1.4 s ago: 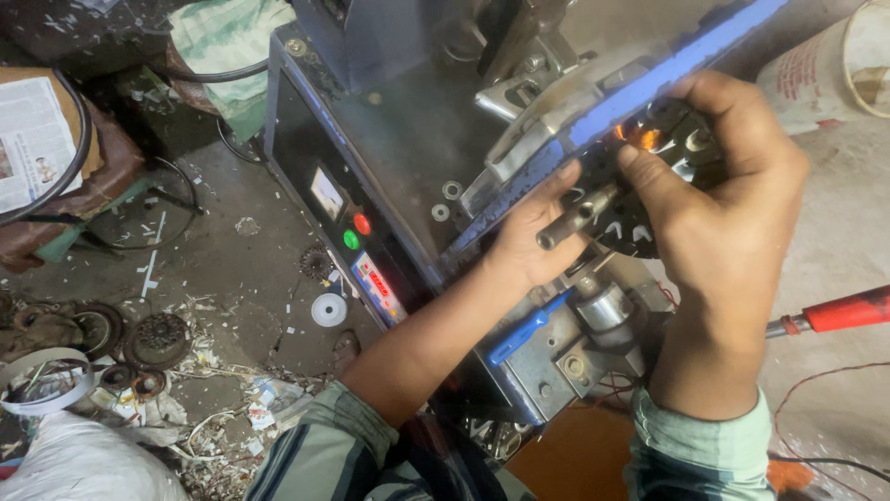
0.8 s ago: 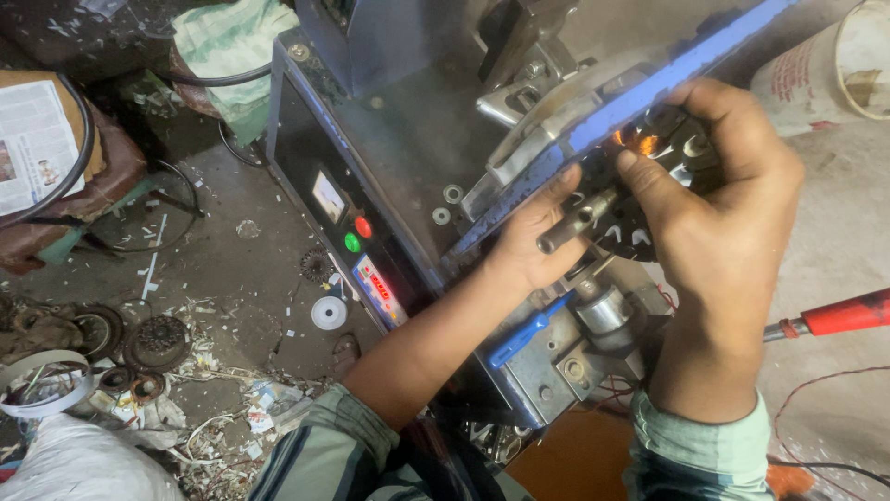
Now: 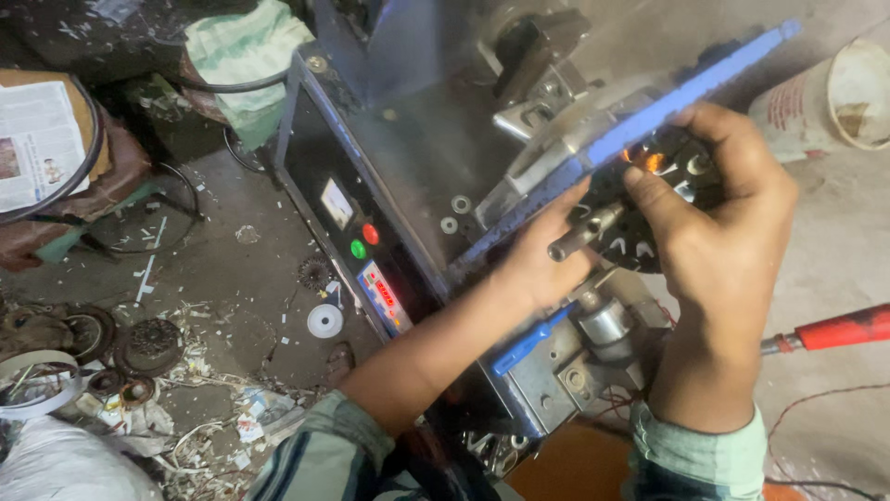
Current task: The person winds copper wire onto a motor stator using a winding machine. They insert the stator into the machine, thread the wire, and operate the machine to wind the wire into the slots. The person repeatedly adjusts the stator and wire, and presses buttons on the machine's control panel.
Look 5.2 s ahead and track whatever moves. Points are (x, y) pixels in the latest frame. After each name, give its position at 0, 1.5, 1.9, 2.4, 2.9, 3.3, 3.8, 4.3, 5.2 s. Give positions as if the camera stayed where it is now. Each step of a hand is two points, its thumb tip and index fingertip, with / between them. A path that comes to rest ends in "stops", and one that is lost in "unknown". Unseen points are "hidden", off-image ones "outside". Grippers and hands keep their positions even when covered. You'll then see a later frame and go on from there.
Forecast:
round motor stator with copper coils: (656, 195) (649, 195) (642, 198) (643, 195) (643, 201) (641, 196) (636, 261) (643, 267) (648, 260)
bent metal winding arm: hidden hidden (482, 33) outside (429, 27) stops
left hand: (580, 184)/(621, 184) outside outside outside (515, 292)/(507, 258) (612, 254)/(582, 169) (595, 257)/(602, 240) (617, 273)/(606, 253) (607, 262)/(609, 237)
right hand: (635, 173)/(671, 123) (642, 168)/(680, 112) (643, 168)/(681, 114) (640, 169)/(678, 111) (639, 177)/(676, 121) (641, 182)/(683, 115) (630, 284)/(696, 258) (632, 287)/(676, 255) (643, 273)/(686, 243)

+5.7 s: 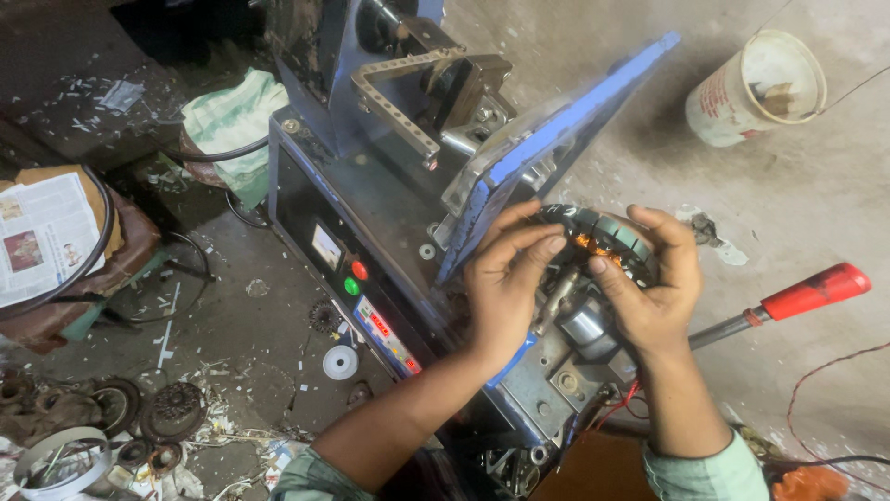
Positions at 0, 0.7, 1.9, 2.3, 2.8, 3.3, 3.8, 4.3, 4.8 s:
left hand: (556, 242)/(559, 229) (567, 246)/(560, 237) (564, 248)/(562, 234) (571, 254)/(569, 242) (569, 258)/(568, 245) (557, 247)/(553, 228) (563, 249)/(557, 230) (560, 246)/(550, 236) (544, 244)/(536, 198)
right hand: (593, 259)/(637, 214) (594, 264)/(638, 219) (593, 269)/(640, 218) (592, 265)/(638, 214) (591, 261)/(622, 224) (589, 259)/(617, 221) (592, 255)/(621, 220) (578, 274)/(612, 222) (621, 227)/(654, 172)

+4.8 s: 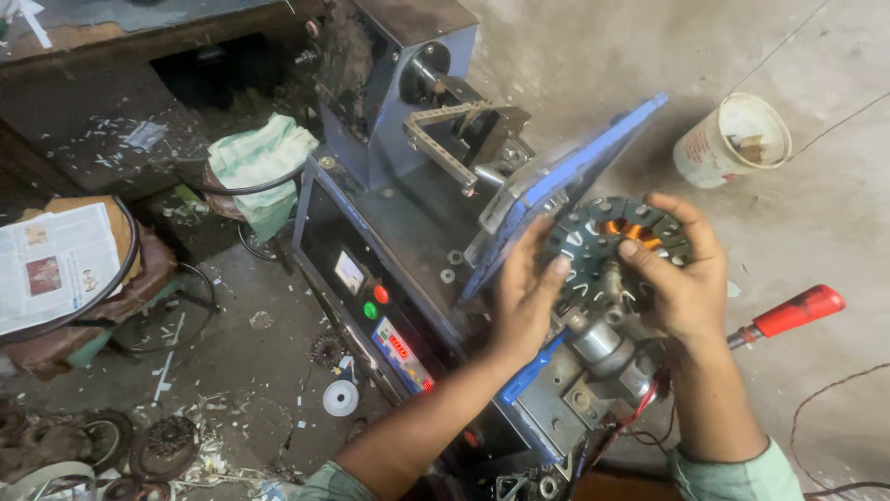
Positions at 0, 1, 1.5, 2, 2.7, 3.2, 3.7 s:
round motor stator with copper coils: (616, 256) (597, 233) (591, 229) (594, 227) (585, 219) (585, 220) (591, 223)
left hand: (559, 258)/(550, 221) (528, 227)/(540, 209) (524, 226)/(543, 209) (538, 241)/(554, 229) (408, 269)/(416, 270) (356, 312)/(358, 302) (352, 312)/(351, 298)
right hand: (624, 246)/(650, 200) (593, 223)/(622, 181) (587, 218)/(615, 177) (582, 207)/(606, 163) stops

